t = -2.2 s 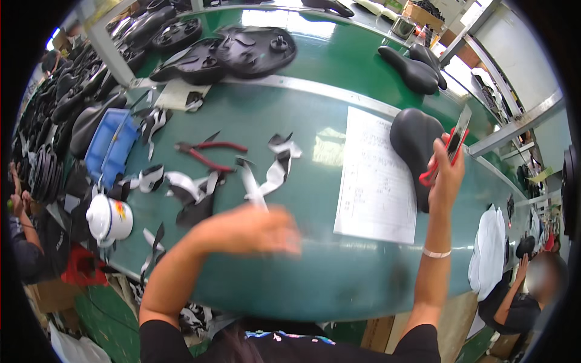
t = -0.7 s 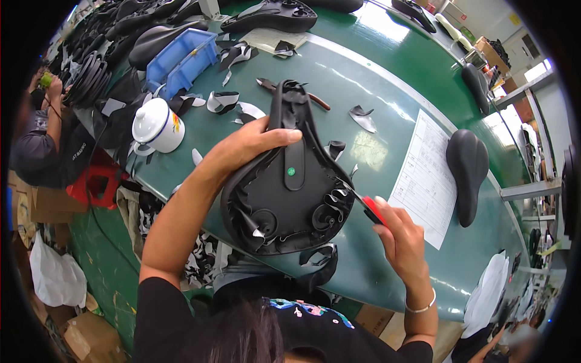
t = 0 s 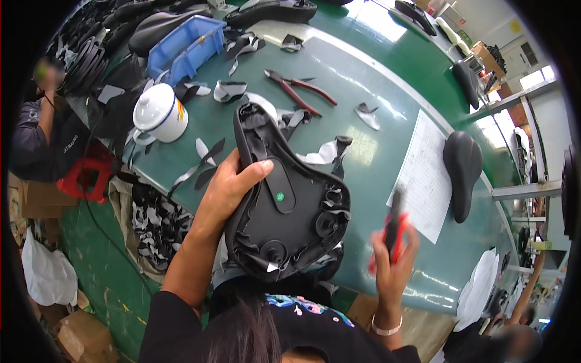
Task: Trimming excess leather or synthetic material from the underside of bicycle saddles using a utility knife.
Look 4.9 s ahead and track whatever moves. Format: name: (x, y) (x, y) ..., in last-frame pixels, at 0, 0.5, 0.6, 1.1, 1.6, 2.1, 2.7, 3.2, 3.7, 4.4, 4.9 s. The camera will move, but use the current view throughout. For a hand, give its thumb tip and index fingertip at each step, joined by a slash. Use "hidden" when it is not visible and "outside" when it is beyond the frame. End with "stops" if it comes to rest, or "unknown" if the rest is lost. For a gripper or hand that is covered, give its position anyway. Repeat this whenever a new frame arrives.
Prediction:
red utility knife: (394, 229) (373, 172) (364, 176) (359, 236) (361, 228) (354, 178) (374, 204) (362, 233) (366, 237) (361, 229) (391, 201)
black bicycle saddle: (284, 204) (283, 216) (279, 213) (296, 206) (296, 219) (293, 222) (291, 213) (291, 200) (291, 200) (312, 192) (306, 199)
left hand: (268, 162)/(266, 154) (322, 204)/(326, 169) (333, 202)/(328, 191) (246, 91)/(260, 99) (317, 163)/(300, 166) (313, 165)/(297, 166) (341, 209)/(336, 204) (311, 122)/(308, 119) (115, 105)/(119, 137) (303, 225)/(279, 180) (297, 245)/(285, 203)
right hand: (375, 243)/(399, 218) (348, 203)/(363, 175) (348, 204)/(364, 175) (359, 258)/(365, 231) (367, 257)/(370, 228) (349, 199)/(366, 165) (358, 227)/(380, 193) (369, 259)/(371, 229) (381, 260)/(368, 232) (355, 252)/(369, 221) (363, 217)/(397, 186)

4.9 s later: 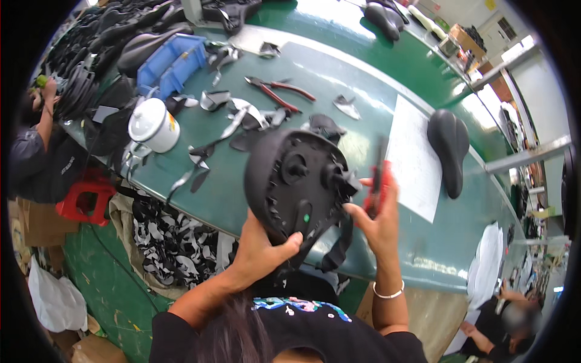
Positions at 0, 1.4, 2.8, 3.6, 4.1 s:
red utility knife: (379, 184) (390, 45) (341, 214) (378, 154) (340, 198)
black bicycle saddle: (300, 195) (311, 5) hidden hidden hidden
black bicycle saddle: (383, 20) (366, 19) (279, 174) (287, 205) (276, 213)
left hand: (293, 235)/(278, 197) (347, 146)/(342, 142) (266, 134)/(268, 139) (293, 198)/(282, 175) (317, 185)/(302, 184)
right hand: (354, 203)/(382, 169) (383, 39)/(389, 38) (342, 237)/(342, 203) (360, 172)/(367, 150) (350, 220)/(340, 188)

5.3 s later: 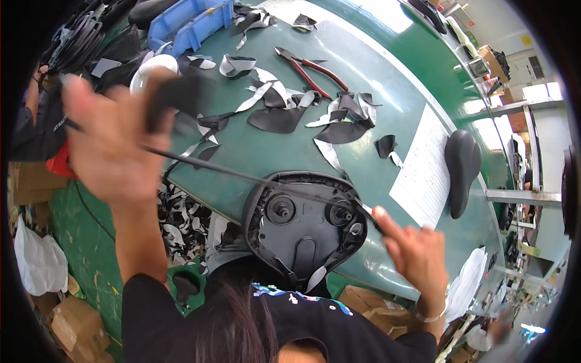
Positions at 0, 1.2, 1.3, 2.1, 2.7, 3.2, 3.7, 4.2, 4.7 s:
red utility knife: (374, 220) (437, 218) (448, 221) (448, 156) (459, 181) (406, 207) (372, 197) (359, 255) (419, 186)
black bicycle saddle: (463, 168) (463, 168) (463, 168) (461, 145) (432, 131) (333, 205) (305, 185) (283, 207) (309, 198)
black bicycle saddle: (305, 227) (328, 147) (344, 108) outside outside outside hidden hidden hidden
left hand: (146, 85)/(186, 153) (307, 127)/(305, 128) (308, 98)/(309, 105) (320, 182)/(314, 164) (334, 175)/(327, 171) (339, 144)/(326, 132) (342, 129)/(319, 112) (267, 145)/(254, 128) (280, 167)/(277, 132)
right hand: (389, 240)/(379, 211) (413, 222)/(418, 214) (434, 220)/(437, 215) (446, 157)/(444, 145) (447, 170)/(457, 171) (392, 218)/(399, 204) (378, 218)/(373, 191) (350, 264)/(370, 239) (393, 200)/(408, 175)

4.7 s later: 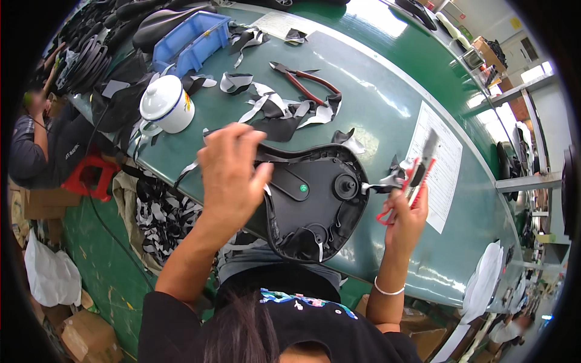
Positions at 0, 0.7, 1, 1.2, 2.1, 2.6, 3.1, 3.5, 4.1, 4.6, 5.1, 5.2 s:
red utility knife: (417, 177) (366, 219) (358, 227) (371, 197) (370, 238) (366, 270) (434, 130) (417, 125) (415, 133) (401, 125) (373, 179) (375, 179)
black bicycle saddle: (304, 195) (312, 195) (312, 195) (308, 184) (305, 243) (305, 243) (381, 151) (386, 24) stops
black bicycle saddle: (161, 26) (161, 26) (161, 26) (161, 26) (161, 26) (161, 26) (161, 26) (160, 16) (170, 6) (284, 115) (294, 158) (295, 155)
left hand: (277, 170)/(270, 137) (352, 139)/(352, 153) (286, 89)/(291, 108) (332, 160)/(333, 149) (258, 194)/(262, 167) (199, 62)/(214, 91) (193, 229)/(198, 203) (178, 15)/(176, 8) (188, 15)/outside (220, 104)/(252, 52) (289, 111)/(289, 109) (294, 113)/(294, 111)
right hand: (392, 194)/(405, 168) (367, 240)/(375, 209) (356, 246)/(366, 217) (378, 220)/(380, 191) (379, 259)/(372, 231) (361, 285)/(375, 256) (419, 136)/(418, 128) (415, 122)/(415, 121) (411, 128)/(412, 126) (396, 134)/(397, 120) (377, 200)/(376, 171) (376, 200)/(369, 172)

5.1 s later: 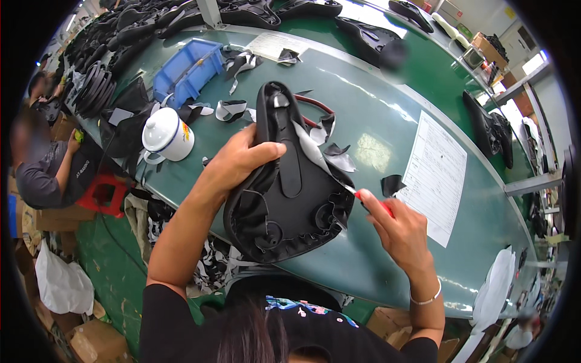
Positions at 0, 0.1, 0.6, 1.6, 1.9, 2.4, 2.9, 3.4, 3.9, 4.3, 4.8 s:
red utility knife: (369, 201) (371, 201) (395, 229) (353, 233) (367, 204) (358, 198) (388, 258) (379, 294) (392, 215) (372, 247) (405, 275)
black bicycle saddle: (287, 186) (287, 183) (275, 209) (284, 224) (295, 203) (317, 255) (317, 255) (317, 255) (316, 242) (308, 220) (313, 223)
left hand: (279, 142)/(282, 136) (284, 143)/(287, 138) (255, 193)/(250, 170) (321, 164)/(317, 178) (315, 168)/(321, 156) (250, 175)/(276, 202) (307, 201)/(301, 183) (294, 59)/(302, 92) (316, 170)/(302, 148) (329, 234)/(326, 223) (326, 254)/(353, 229)
right hand: (374, 221)/(370, 194) (374, 221)/(364, 195) (359, 245)/(393, 212) (356, 261)/(359, 232) (365, 223)/(371, 192) (382, 215)/(360, 190) (392, 277)/(389, 247) (374, 311)/(386, 284) (363, 231)/(400, 206) (377, 260)/(387, 230) (394, 289)/(410, 265)

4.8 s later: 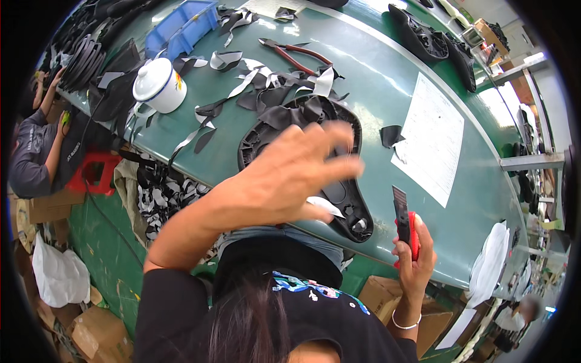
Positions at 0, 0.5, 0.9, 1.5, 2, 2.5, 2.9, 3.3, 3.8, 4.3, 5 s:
red utility knife: (406, 227) (343, 208) (383, 180) (460, 74) (458, 74) (409, 160) (380, 171) (358, 197) (396, 141) (375, 103) (391, 162)
black bicycle saddle: (309, 163) (303, 166) (304, 172) outside outside outside hidden hidden hidden hidden hidden
black bicycle saddle: (418, 35) (418, 35) (418, 35) (418, 35) (391, 13) (345, 73) (306, 92) (305, 91) (266, 93) (264, 104) (301, 115)
black bicycle saddle: (461, 61) (461, 61) (461, 61) (439, 39) (437, 37) (429, 86) stops
left hand: (323, 199)/(352, 166) (322, 193)/(323, 188) (286, 128)/(259, 127) (366, 103)/(354, 102) (359, 6)/(347, 10) (265, 102)/(271, 99) (298, 101)/(294, 106) (301, 96)/(292, 99) (236, 118)/(237, 119) (244, 137)/(232, 133) (329, 168)/(319, 164)
right hand: (395, 243)/(410, 215) (362, 229)/(346, 208) (378, 199)/(382, 178) (449, 72)/(458, 77) (442, 67)/(453, 74) (400, 167)/(408, 155) (374, 184)/(386, 155) (356, 225)/(366, 189) (360, 150)/(394, 125) (363, 114)/(363, 95) (377, 183)/(391, 146)

